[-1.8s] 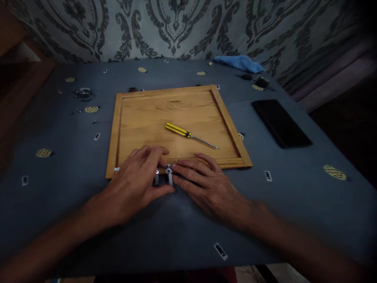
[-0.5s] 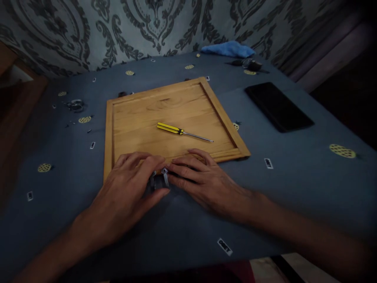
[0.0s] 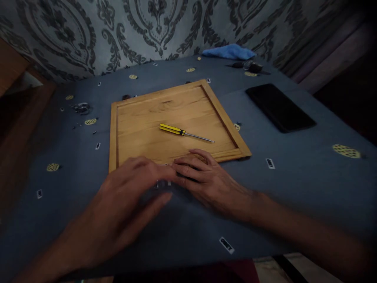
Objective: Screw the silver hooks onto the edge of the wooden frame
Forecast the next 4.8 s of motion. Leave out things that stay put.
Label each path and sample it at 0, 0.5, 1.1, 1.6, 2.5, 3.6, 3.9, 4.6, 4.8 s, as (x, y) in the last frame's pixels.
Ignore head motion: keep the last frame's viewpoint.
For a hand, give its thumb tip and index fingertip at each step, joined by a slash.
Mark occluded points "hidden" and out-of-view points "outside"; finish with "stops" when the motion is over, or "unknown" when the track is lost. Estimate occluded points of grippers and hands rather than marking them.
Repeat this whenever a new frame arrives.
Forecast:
yellow and black screwdriver: (183, 133) (183, 133) (177, 131) (146, 131) (149, 150) stops
left hand: (152, 233)/(156, 211) (149, 176)/(158, 167) (160, 134)/(163, 132) (146, 118)/(136, 115) (147, 134)/(145, 130) (153, 135)/(152, 133) (150, 133)/(152, 133) stops

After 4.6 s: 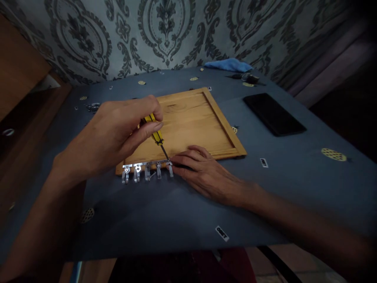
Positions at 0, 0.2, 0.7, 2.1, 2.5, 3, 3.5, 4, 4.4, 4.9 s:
yellow and black screwdriver: (157, 138) (158, 138) (162, 136) (167, 136) (168, 137) (171, 139) (172, 138) (170, 136) (168, 135) (167, 134)
left hand: (163, 124)/(162, 125) (161, 125)/(161, 125) (171, 131)/(169, 109) (174, 132)/(179, 116) (172, 133)/(183, 120) (173, 135)/(188, 124) (175, 135)/(188, 121) (177, 134)/(186, 121) (177, 135)/(185, 118) (173, 137)/(187, 112)

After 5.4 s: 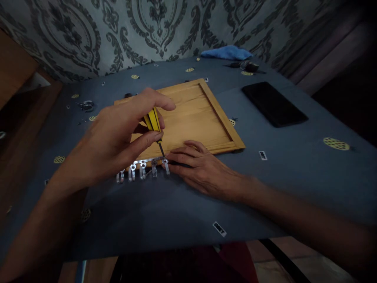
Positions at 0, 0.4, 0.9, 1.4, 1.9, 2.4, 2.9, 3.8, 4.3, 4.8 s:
left hand: (161, 134)/(174, 109) (169, 132)/(170, 110) (168, 132)/(170, 111) (153, 129)/(171, 101) (162, 134)/(174, 110) (166, 136)/(175, 113) (166, 136)/(173, 113) (160, 135)/(173, 113) (165, 133)/(173, 113) (160, 133)/(172, 115)

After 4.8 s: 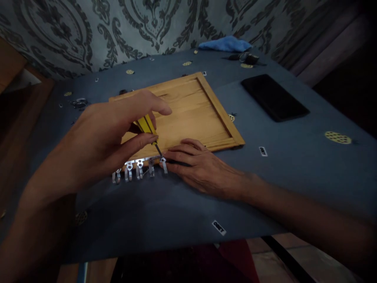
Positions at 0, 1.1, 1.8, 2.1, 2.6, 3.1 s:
left hand: (155, 132)/(167, 111) (149, 135)/(166, 115) (156, 137)/(170, 106) (154, 136)/(171, 107) (153, 138)/(170, 107) (146, 138)/(166, 106)

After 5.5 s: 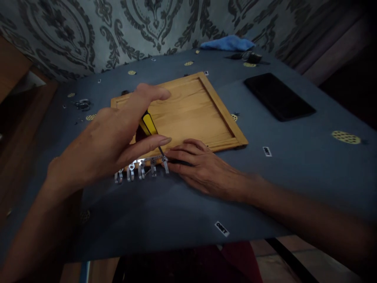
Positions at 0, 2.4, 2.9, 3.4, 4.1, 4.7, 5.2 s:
left hand: (163, 134)/(169, 98) (157, 135)/(171, 98) (166, 137)/(176, 106) unknown

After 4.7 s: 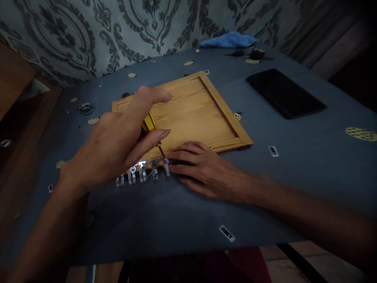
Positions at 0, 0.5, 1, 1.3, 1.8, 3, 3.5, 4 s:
yellow and black screwdriver: (153, 134) (155, 133) (155, 135) (156, 134) (141, 125) hidden (144, 138) (146, 139)
left hand: (166, 131)/(168, 99) (163, 133)/(173, 102) (162, 137)/(174, 109) (162, 134)/(174, 110) (150, 122)/(152, 92) unknown

